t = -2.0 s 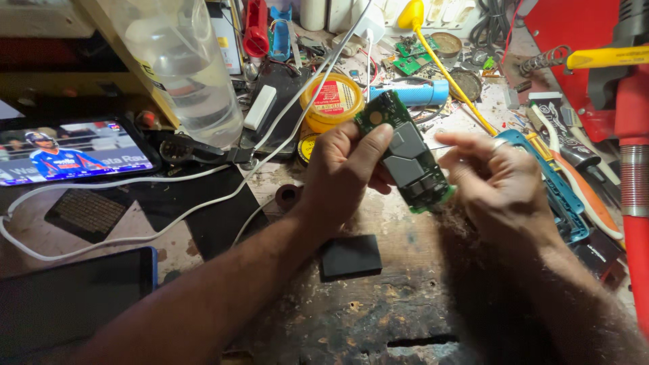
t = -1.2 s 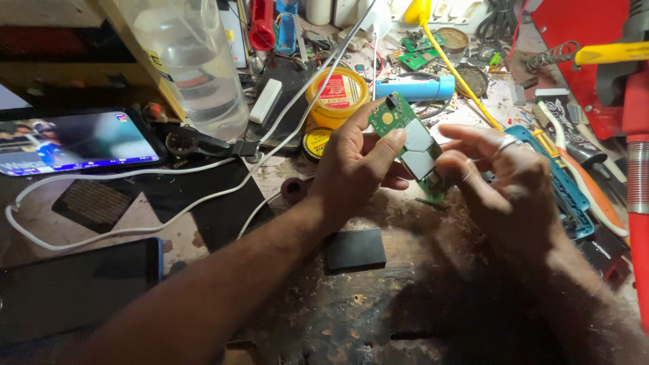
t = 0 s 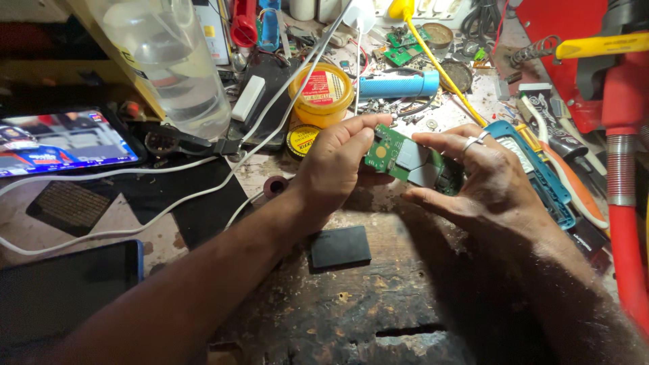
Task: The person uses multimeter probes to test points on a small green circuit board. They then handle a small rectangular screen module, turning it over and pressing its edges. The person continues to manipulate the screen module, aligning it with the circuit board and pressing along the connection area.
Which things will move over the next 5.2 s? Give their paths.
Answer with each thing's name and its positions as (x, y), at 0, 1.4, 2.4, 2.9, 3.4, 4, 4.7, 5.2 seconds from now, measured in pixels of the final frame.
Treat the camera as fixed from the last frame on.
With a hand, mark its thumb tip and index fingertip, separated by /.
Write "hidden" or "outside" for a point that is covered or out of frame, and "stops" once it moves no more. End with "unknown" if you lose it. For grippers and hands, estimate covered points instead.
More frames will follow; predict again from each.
green circuit board with attached screen: (414, 162) (484, 98) (481, 102) (483, 97) (423, 171) (418, 171) (415, 187) (414, 193)
small thin green stick: hidden hidden hidden hidden hidden (331, 76) (326, 87) (322, 96)
left hand: (371, 130)/(398, 123) (423, 209)/(412, 211) (439, 222)/(420, 229) (418, 191)/(412, 185) (325, 87)/(310, 79) (333, 85)/(337, 61) (329, 86)/(323, 81) (400, 211)/(383, 160)
right hand: (408, 198)/(412, 138) (461, 130)/(485, 88) (456, 131)/(490, 90) (461, 127)/(487, 88) (431, 173)/(424, 175) (432, 183)/(426, 168) (426, 212)/(416, 183) (420, 232)/(419, 194)

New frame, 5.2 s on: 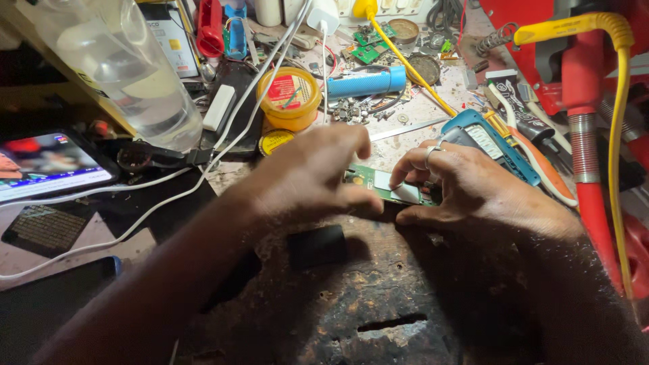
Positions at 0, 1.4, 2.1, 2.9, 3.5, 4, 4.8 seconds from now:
green circuit board with attached screen: (391, 187) (383, 192) (385, 190) (379, 193) (379, 199) (370, 189) (374, 187)
left hand: (379, 206)/(359, 156) (362, 216)/(344, 124) (367, 215)/(333, 103) (371, 223)/(365, 150) (373, 227)/(374, 168) (369, 219)/(364, 165) (379, 219)/(363, 159)
right hand: (402, 224)/(398, 187) (414, 226)/(410, 180) (420, 228)/(416, 183) (424, 183)/(412, 184) (415, 171)/(413, 188) (401, 201)/(394, 176) (421, 171)/(406, 171)

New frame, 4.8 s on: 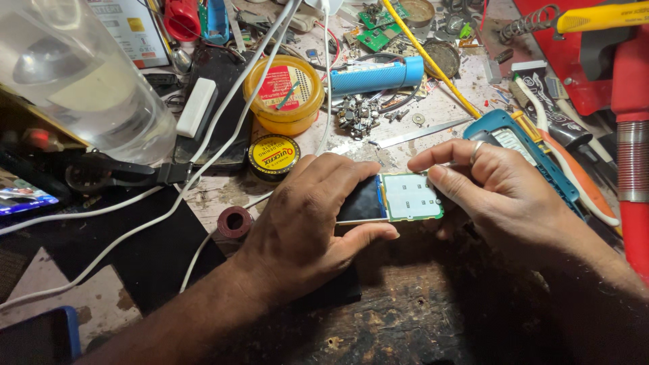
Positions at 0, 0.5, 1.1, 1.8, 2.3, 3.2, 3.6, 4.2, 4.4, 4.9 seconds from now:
left hand: (393, 238)/(374, 168) (388, 235)/(372, 169) (385, 231)/(370, 169) (386, 226)/(371, 166) stops
right hand: (435, 177)/(416, 176) (424, 178)/(424, 161) (415, 219)/(416, 206) (414, 218)/(414, 215) (408, 221)/(424, 226) (405, 214)/(428, 206) (397, 211)/(423, 208) (415, 203)/(437, 198) (411, 206)/(437, 199) (403, 205)/(431, 200)

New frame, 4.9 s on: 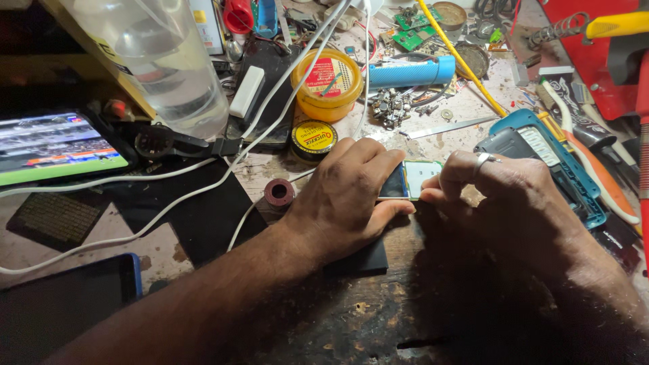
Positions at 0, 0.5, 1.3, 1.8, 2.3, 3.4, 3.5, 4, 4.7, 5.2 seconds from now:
green circuit board with attached screen: (405, 180) (404, 179) (405, 180) (405, 180) (406, 179) (440, 156) (438, 158) (436, 158) (414, 172) (407, 182)
left hand: (411, 213)/(400, 158) (412, 211)/(401, 154) (410, 213)/(400, 157) (412, 212)/(402, 155) (411, 212)/(402, 154) (434, 185)/(438, 117) (434, 185)/(440, 118) (433, 177)/(439, 117) (424, 182)/(411, 121) (421, 186)/(410, 104)
right hand: (428, 196)/(455, 193) (424, 202)/(449, 196) (427, 198)/(453, 193) (430, 199)/(453, 193) (432, 198)/(445, 185) (463, 157)/(467, 102) (460, 155)/(466, 99) (460, 162)/(463, 107) (452, 163)/(426, 141) (458, 154)/(445, 125)

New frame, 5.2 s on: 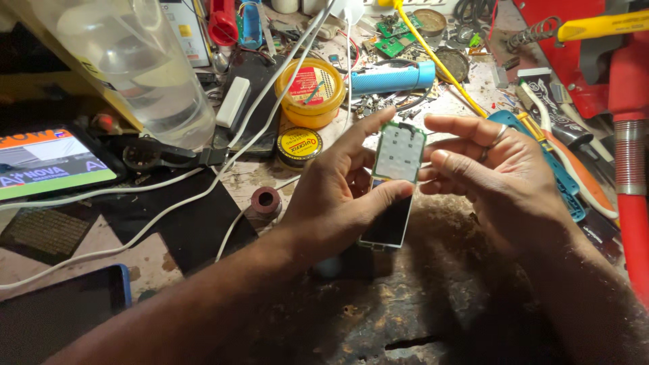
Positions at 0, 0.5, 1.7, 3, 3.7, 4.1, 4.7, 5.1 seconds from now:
green circuit board with attached screen: (393, 185) (390, 191) (393, 191) (391, 185) (394, 189) (401, 192) (401, 195) (402, 203)
left hand: (406, 188)/(393, 108) (397, 180)/(393, 119) (401, 185)/(396, 115) (397, 170)/(380, 105) (403, 168)/(402, 155) (402, 164)/(403, 160) (407, 167)/(400, 172) (401, 174)/(400, 179)
right hand: (442, 155)/(429, 127) (434, 172)/(420, 140) (432, 175)/(422, 145) (433, 170)/(418, 128) (424, 170)/(411, 131) (425, 170)/(414, 130) (422, 176)/(411, 132) (417, 183)/(407, 139)

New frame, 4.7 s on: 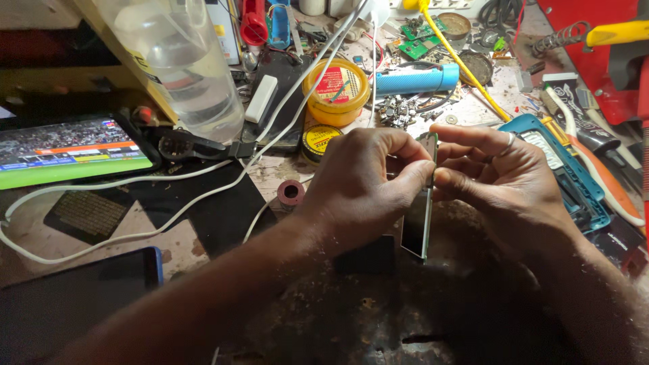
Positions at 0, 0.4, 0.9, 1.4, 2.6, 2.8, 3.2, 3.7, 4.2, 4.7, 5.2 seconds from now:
green circuit board with attached screen: (421, 195) (421, 203) (420, 206) (423, 200) (423, 196) (423, 196) (423, 196) (418, 203) (417, 205) stops
left hand: (429, 167)/(421, 172) (421, 174)/(420, 179) (422, 173)/(417, 186) (426, 170)/(421, 176) (431, 165)/(429, 167) (429, 166)/(427, 167) (429, 165)/(429, 168) (419, 172)/(415, 180) (422, 173)/(411, 189) (421, 174)/(419, 185) (425, 183)/(407, 189)
right hand: (443, 177)/(432, 133) (437, 184)/(428, 141) (435, 188)/(424, 141) (442, 182)/(433, 136) (440, 179)/(435, 135) (442, 179)/(435, 136) (441, 178)/(439, 134) (438, 184)/(432, 140) stops

